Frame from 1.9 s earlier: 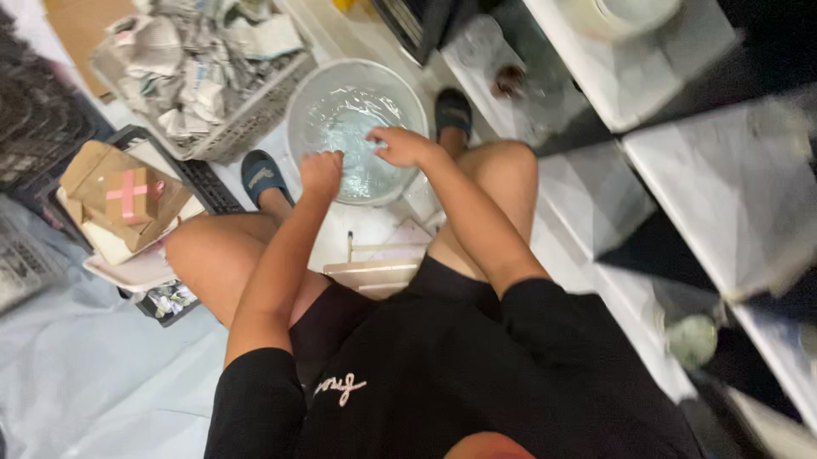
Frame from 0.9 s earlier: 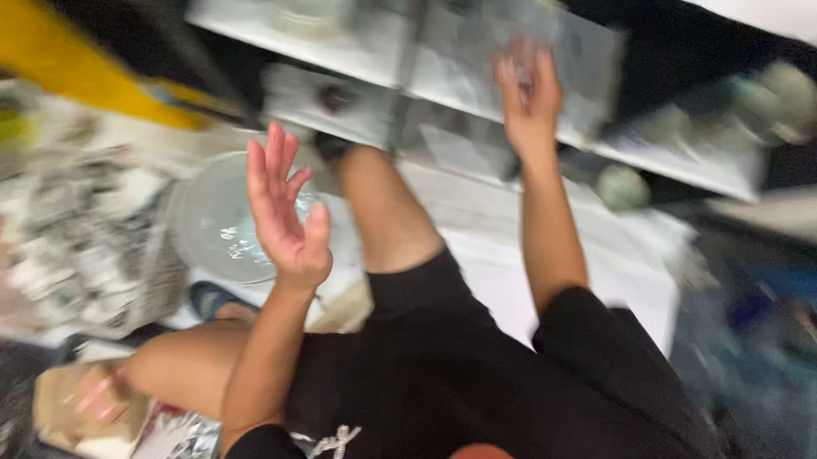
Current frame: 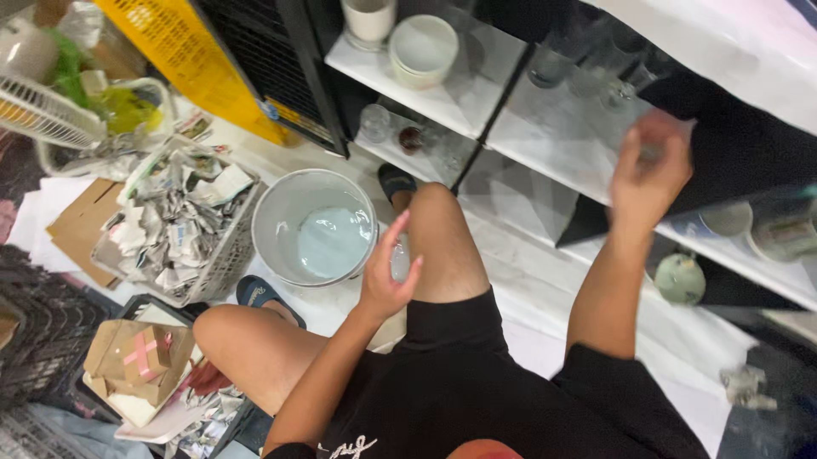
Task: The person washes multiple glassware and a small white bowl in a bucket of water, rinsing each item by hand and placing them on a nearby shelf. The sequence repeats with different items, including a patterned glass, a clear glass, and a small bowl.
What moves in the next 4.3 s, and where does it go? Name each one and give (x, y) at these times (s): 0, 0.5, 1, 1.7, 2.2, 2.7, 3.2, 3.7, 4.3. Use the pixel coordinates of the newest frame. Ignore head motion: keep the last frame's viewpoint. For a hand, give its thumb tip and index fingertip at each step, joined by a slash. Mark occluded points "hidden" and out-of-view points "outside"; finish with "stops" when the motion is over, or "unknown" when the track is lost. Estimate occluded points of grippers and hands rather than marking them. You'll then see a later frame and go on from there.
small white bowl: (424, 46) (424, 46) (428, 22) (262, 235) (244, 191) (301, 205) (276, 217) (266, 212) (264, 222)
left hand: (419, 261)/(401, 215) (418, 266)/(404, 229) (418, 259)/(407, 228) (350, 224)/(343, 202) (269, 213)/(253, 201) (287, 237)/(277, 230) (283, 238)/(281, 231) (282, 214)/(277, 213) (298, 219)/(284, 211)
right hand: (634, 130)/(643, 126) (408, 67)/outside (455, 43)/outside (349, 238)/(310, 177) (301, 173)/(297, 169) (337, 199)/(336, 193) (337, 215)/(333, 213) (320, 198)/(315, 196) (314, 209)/(309, 201)

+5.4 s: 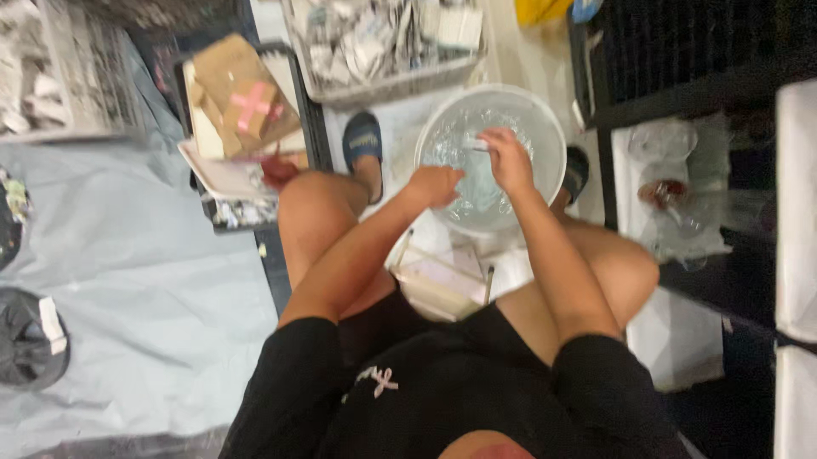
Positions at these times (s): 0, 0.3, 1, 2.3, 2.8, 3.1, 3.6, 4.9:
small white bowl: (479, 144) (475, 159) (469, 177) (482, 170) (477, 173) (479, 170) (484, 150) (477, 165)
left hand: (455, 199)/(460, 180) (459, 200)/(466, 184) (458, 184)/(462, 170) (476, 180)/(470, 150) (469, 181)/(467, 151) (463, 177)/(467, 148) (450, 196)/(452, 155) (458, 180)/(462, 148)
right hand: (492, 151)/(480, 140) (485, 152)/(486, 144) (481, 175)/(479, 168) (492, 176)/(497, 162) (490, 172)/(491, 165) (488, 165)/(496, 162) (497, 153)/(502, 149) (495, 160)/(491, 153)

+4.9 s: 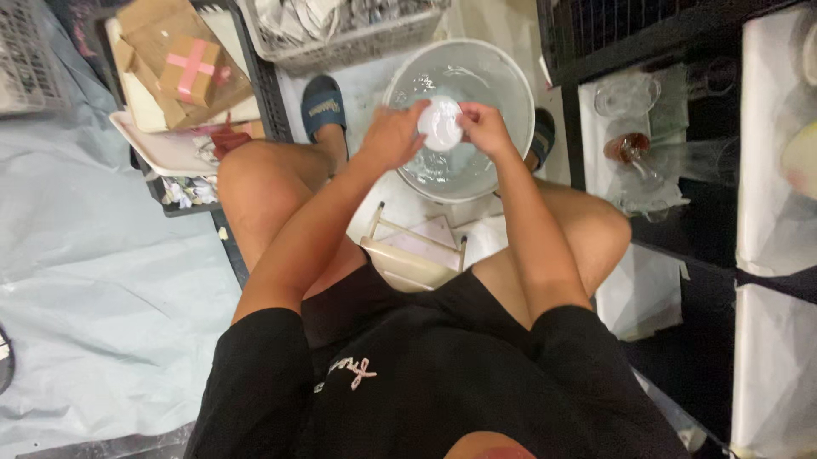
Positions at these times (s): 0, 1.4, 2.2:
small white bowl: (440, 122) (449, 120) (476, 106)
left hand: (422, 139)/(423, 103) (434, 119)/(434, 108) (425, 138)/(430, 120)
right hand: (459, 118)/(454, 110) (463, 119)/(465, 112) (493, 111)/(503, 111)

